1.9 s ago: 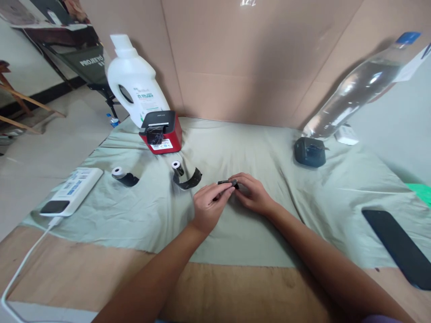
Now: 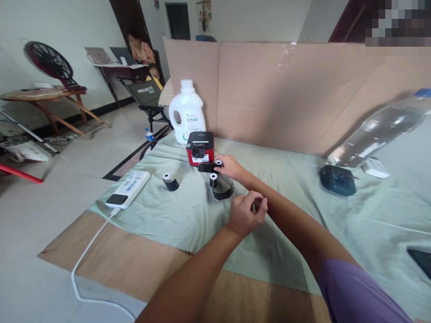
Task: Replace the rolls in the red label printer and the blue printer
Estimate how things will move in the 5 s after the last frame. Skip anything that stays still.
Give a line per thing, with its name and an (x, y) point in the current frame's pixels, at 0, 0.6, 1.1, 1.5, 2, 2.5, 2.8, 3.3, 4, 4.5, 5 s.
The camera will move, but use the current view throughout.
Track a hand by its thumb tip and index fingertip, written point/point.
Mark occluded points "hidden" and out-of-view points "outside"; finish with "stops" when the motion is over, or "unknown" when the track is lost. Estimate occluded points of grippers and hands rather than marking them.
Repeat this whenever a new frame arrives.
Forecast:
red and black label printer: (201, 148) (201, 148) (201, 148) (201, 148) (201, 148) (201, 148) (202, 147) (201, 147) (210, 144) (269, 142) (270, 182)
black roll with white core: (217, 166) (216, 164) (220, 160) (225, 158) (225, 162) (223, 162) (218, 161) (205, 166) stops
left hand: (267, 201)/(266, 205) (184, 145)/(183, 143) (209, 149)/(208, 144) (224, 166)/(229, 151) (211, 153)/(211, 142) (192, 149)/(187, 142) (193, 150)/(186, 144) (193, 149)/(188, 144) (196, 143)/(198, 140) (255, 151)/(249, 136) (263, 191)/(256, 176)
right hand: (216, 168)/(213, 163) (218, 167)/(214, 163) (220, 155)/(219, 159) (223, 156)/(222, 155) (224, 165)/(224, 161) (224, 165)/(223, 159) (217, 165)/(216, 159) (211, 171)/(208, 165) (210, 154)/(216, 136) (261, 164)/(295, 129) (268, 200)/(290, 173)

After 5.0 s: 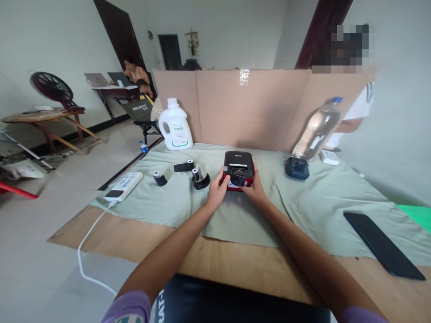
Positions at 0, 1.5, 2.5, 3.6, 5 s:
left hand: (229, 176)/(226, 166) (227, 178)/(224, 167) (226, 178)/(224, 168) (223, 171)/(224, 177) (223, 172)/(226, 169)
right hand: (236, 184)/(251, 162) (238, 186)/(251, 165) (238, 186)/(248, 168) (237, 186)/(254, 163) (241, 155)/(240, 153)

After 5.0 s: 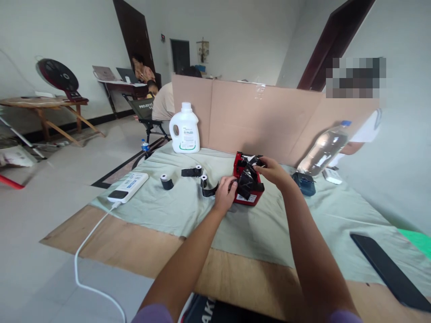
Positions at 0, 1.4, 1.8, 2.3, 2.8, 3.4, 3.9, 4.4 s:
black roll with white core: (255, 162) (256, 171) (244, 182) (245, 184) (247, 177) (250, 173) (248, 175) (247, 176)
left hand: (234, 183)/(237, 179) (225, 178)/(224, 175) (241, 185)/(239, 176) (241, 188)/(242, 178) (240, 184)/(233, 172) (239, 179)/(231, 170) stops
right hand: (254, 167)/(253, 165) (253, 174)/(250, 171) (243, 182)/(238, 180) (244, 181)/(243, 181) (247, 173)/(245, 175) (248, 167)/(249, 164) (250, 166)/(249, 174) (248, 169)/(248, 179)

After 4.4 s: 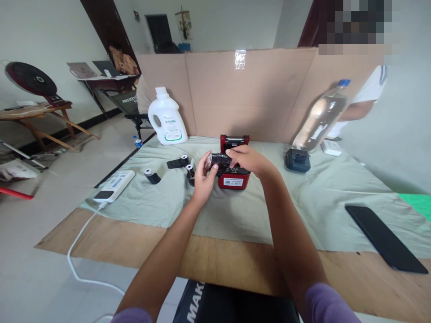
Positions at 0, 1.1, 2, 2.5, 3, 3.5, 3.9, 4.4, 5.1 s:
black roll with white core: (191, 170) (191, 170) (191, 170) (191, 170) (191, 170) (193, 162) (215, 164) (233, 157) hidden
black roll with white core: (219, 160) (218, 161) (212, 157) (172, 165) (170, 167) (172, 169) stops
left hand: (216, 165)/(211, 153) (218, 166)/(214, 160) (216, 163)/(209, 154) (178, 166)/(172, 162) (177, 164)/(170, 157) (198, 165)/(196, 156) (218, 170)/(218, 158) (224, 178)/(231, 168) (227, 180)/(235, 175)
right hand: (226, 152)/(227, 163) (225, 162)/(222, 163) (216, 161)/(215, 163) (216, 161)/(212, 155) (218, 159)/(215, 155) (217, 158)/(216, 155) (217, 165)/(215, 161) (238, 158)/(232, 156) (243, 148)/(243, 144)

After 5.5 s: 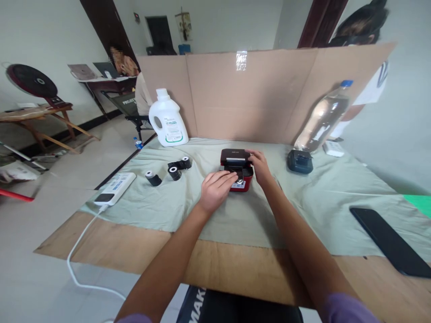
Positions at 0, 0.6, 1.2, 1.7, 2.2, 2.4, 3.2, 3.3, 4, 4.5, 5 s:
red and black label printer: (237, 170) (237, 171) (237, 171) (237, 171) (237, 171) (237, 171) (233, 159) (215, 141) (177, 137) (176, 145) (177, 146)
left hand: (231, 182)/(239, 178) (229, 176)/(223, 159) (229, 175)/(224, 163) (229, 176)/(225, 163) (227, 175)/(224, 164) (227, 177)/(225, 163) (221, 168)/(225, 155) (205, 152)/(209, 141) (173, 144)/(171, 137) (173, 151)/(172, 144) (177, 156)/(179, 144)
right hand: (250, 155)/(246, 151) (250, 163)/(247, 153) (250, 164)/(247, 154) (251, 163)/(248, 155) (250, 165)/(251, 155) (250, 165)/(250, 155) (234, 172)/(243, 149) (217, 157)/(226, 134) (181, 145)/(183, 123) (183, 153)/(183, 135) (255, 168)/(252, 164)

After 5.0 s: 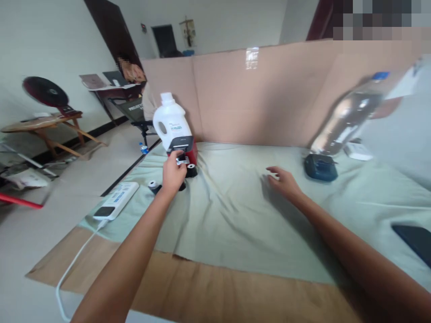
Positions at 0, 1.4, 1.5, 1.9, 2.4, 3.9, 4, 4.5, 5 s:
small dark blue printer: (320, 167) (256, 185) stops
left hand: (183, 165)/(184, 152) (300, 257)/(303, 230) (299, 259)/(300, 236) (249, 182)/(250, 182) (246, 181)/(245, 177) (247, 181)/(248, 179) (246, 182)/(250, 179) (247, 170)/(251, 165) (252, 180)/(255, 177)
right hand: (269, 176)/(265, 171) (246, 192)/(266, 182) (247, 193)/(267, 179) (251, 198)/(264, 172) (250, 200)/(264, 174) (251, 200)/(260, 179) stops

